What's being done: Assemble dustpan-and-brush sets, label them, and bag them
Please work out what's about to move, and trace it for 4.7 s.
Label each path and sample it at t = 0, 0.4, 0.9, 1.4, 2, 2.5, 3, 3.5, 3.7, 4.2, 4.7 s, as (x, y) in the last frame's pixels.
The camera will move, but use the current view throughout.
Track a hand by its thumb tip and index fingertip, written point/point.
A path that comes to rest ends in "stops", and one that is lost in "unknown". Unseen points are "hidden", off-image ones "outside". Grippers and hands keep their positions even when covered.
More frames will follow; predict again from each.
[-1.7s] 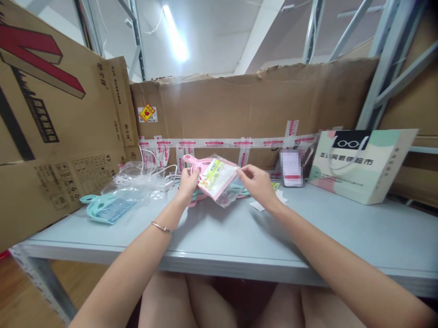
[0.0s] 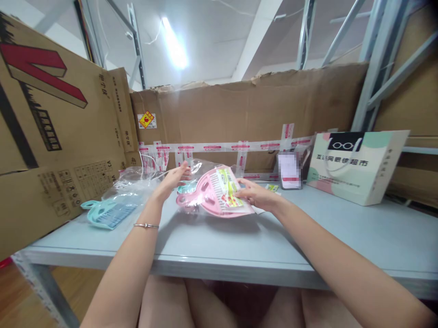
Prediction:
pink dustpan: (216, 196) (259, 170) (236, 173) (223, 182) (206, 182) (199, 202) (210, 209) (217, 194) (214, 194) (218, 194) (209, 205)
pink brush with white bristles: (211, 192) (254, 167) (232, 168) (219, 176) (245, 173) (246, 174) (232, 185) (212, 198) (212, 197) (218, 196) (232, 186)
green-yellow label card: (228, 188) (272, 164) (255, 168) (284, 196) stops
clear plastic bag: (205, 185) (157, 178) (147, 191) stops
left hand: (190, 165)/(192, 172) (141, 172)/(135, 171) (208, 175)/(206, 167) (211, 176)/(210, 168) (189, 161)/(192, 157) (190, 167)/(193, 163) (205, 172)/(210, 168) (213, 177)/(216, 173) (214, 179)/(220, 176) (213, 178)/(217, 178) (210, 177)/(215, 180)
right hand: (233, 197)/(231, 185) (264, 175)/(272, 168) (249, 180)/(251, 172) unknown

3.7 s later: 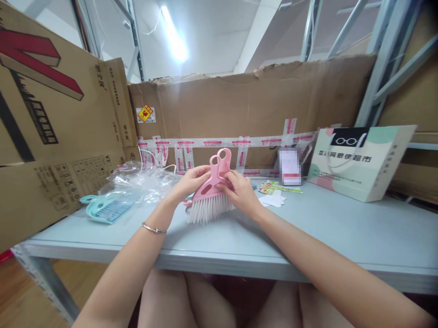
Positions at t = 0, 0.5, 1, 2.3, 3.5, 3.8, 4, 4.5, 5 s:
pink dustpan: (214, 189) (217, 188) (209, 200) (214, 190) (230, 203) (235, 209) (235, 210) (234, 207) (223, 202)
pink brush with white bristles: (212, 191) (217, 190) (233, 180) (225, 190) (229, 194) (233, 198) (233, 198) (232, 196) (222, 192)
left hand: (214, 173)/(220, 171) (213, 173)/(217, 173) (210, 172)/(215, 175) (210, 172)/(213, 177) (223, 181)/(223, 188) (225, 184)/(227, 188) (225, 185)/(227, 189) (224, 184)/(225, 188) (215, 179)/(212, 188)
right hand: (217, 185)/(217, 180) (219, 187)/(233, 190) (240, 176)/(255, 181) (231, 176)/(231, 175) (228, 172)/(227, 175) (230, 177)/(228, 179) (230, 177)/(229, 178) (232, 173)/(230, 177) (271, 209)/(269, 201)

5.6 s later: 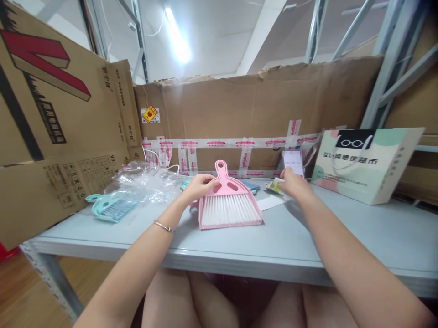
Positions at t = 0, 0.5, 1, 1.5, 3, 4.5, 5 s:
pink dustpan: (229, 203) (228, 203) (228, 201) (227, 196) (240, 179) (279, 221) (286, 287)
pink brush with white bristles: (227, 194) (227, 194) (225, 191) (225, 187) (235, 173) (268, 208) (270, 263)
green-yellow label card: (279, 187) (286, 170) (229, 205) (226, 202) (244, 173) hidden hidden
clear plastic bag: (149, 185) (149, 185) (149, 185) (149, 185) (153, 183) (194, 201) (196, 206)
left hand: (220, 181)/(218, 189) (220, 181)/(219, 187) (221, 180)/(220, 182) (223, 196)/(222, 177) (173, 194)/(174, 189) (188, 204)/(190, 206) (189, 205)/(190, 207)
right hand: (280, 186)/(280, 178) (282, 163)/(287, 163) (229, 201)/(235, 200) (226, 196)/(236, 194) (239, 176)/(242, 171) (280, 213)/(278, 204) (290, 279)/(283, 253)

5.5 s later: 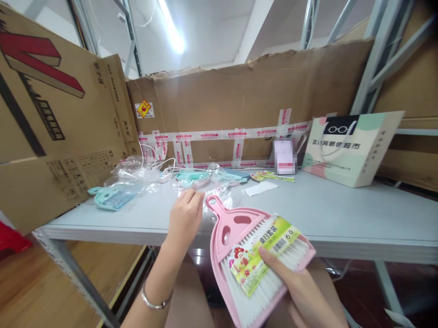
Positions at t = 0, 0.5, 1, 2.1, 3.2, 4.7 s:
pink dustpan: (257, 255) (267, 250) (266, 248) (241, 248) (241, 259) (251, 250)
pink brush with white bristles: (246, 240) (258, 233) (257, 230) (234, 232) (234, 240) (246, 231)
green-yellow label card: (264, 253) (276, 252) (266, 264) (237, 264) (244, 270) (250, 250)
clear plastic bag: (209, 193) (220, 199) (254, 223) (237, 240) (237, 247) (249, 239)
left hand: (201, 199)/(206, 197) (226, 223)/(233, 225) (246, 255)/(259, 253) (219, 256)/(200, 226) (212, 252)/(198, 233) (223, 272)/(206, 225)
right hand: (258, 247)/(257, 236) (266, 246)/(265, 231) (266, 255)/(265, 232) (262, 247)/(253, 235) (276, 254)/(273, 236) (281, 237)/(276, 224)

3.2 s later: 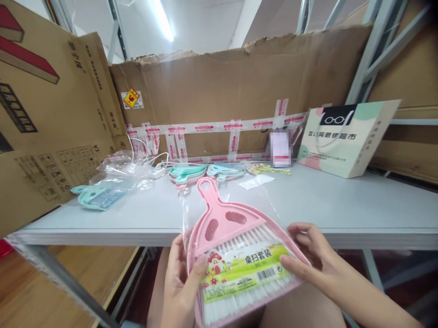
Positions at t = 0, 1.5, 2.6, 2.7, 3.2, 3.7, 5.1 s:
pink dustpan: (240, 258) (251, 248) (240, 215) (241, 213) (236, 211) (233, 214) (370, 193)
pink brush with white bristles: (231, 238) (244, 228) (236, 205) (237, 203) (234, 201) (232, 203) (359, 185)
green-yellow label card: (243, 270) (249, 248) (241, 217) (241, 215) (236, 212) (234, 217) (377, 199)
clear plastic bag: (236, 246) (249, 237) (243, 220) (243, 214) (236, 211) (233, 213) (372, 193)
left hand: (209, 254)/(193, 232) (221, 276)/(201, 223) (203, 233)/(211, 230) (202, 222)/(209, 222) (199, 225)/(201, 231) (203, 220)/(200, 225) (212, 227)/(212, 224)
right hand: (277, 250)/(271, 230) (282, 232)/(274, 218) (297, 245)/(286, 238) (297, 234)/(287, 233) (281, 231)/(277, 233) (272, 227)/(279, 213) (404, 182)/(401, 186)

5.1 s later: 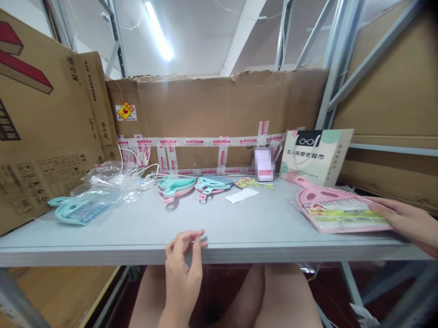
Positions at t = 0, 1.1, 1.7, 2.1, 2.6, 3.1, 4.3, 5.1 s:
pink dustpan: (339, 209) (329, 206) stops
pink brush with white bristles: (330, 201) (320, 200) stops
green-yellow label card: (344, 214) (334, 209) stops
clear plastic bag: (340, 209) (332, 207) stops
teal dustpan: (177, 184) (177, 184) (208, 169) (227, 173) (220, 186) (212, 217) (211, 198) (221, 203)
teal brush with blue bristles: (213, 184) (213, 184) (213, 184) hidden hidden hidden (208, 189) (219, 193)
left hand: (197, 242)/(199, 239) (191, 184)/(190, 180) (182, 166)/(188, 167) (196, 166)/(202, 170) (204, 162)/(208, 163) (215, 192)/(219, 187) (210, 170)/(212, 175) (218, 181)/(209, 189)
right hand: (365, 199)/(362, 203) (221, 178)/(217, 176) (235, 170)/(233, 167) (246, 155)/(229, 163) (225, 180)/(224, 171) (215, 192)/(211, 187) (220, 175)/(219, 178) (216, 178)/(216, 183)

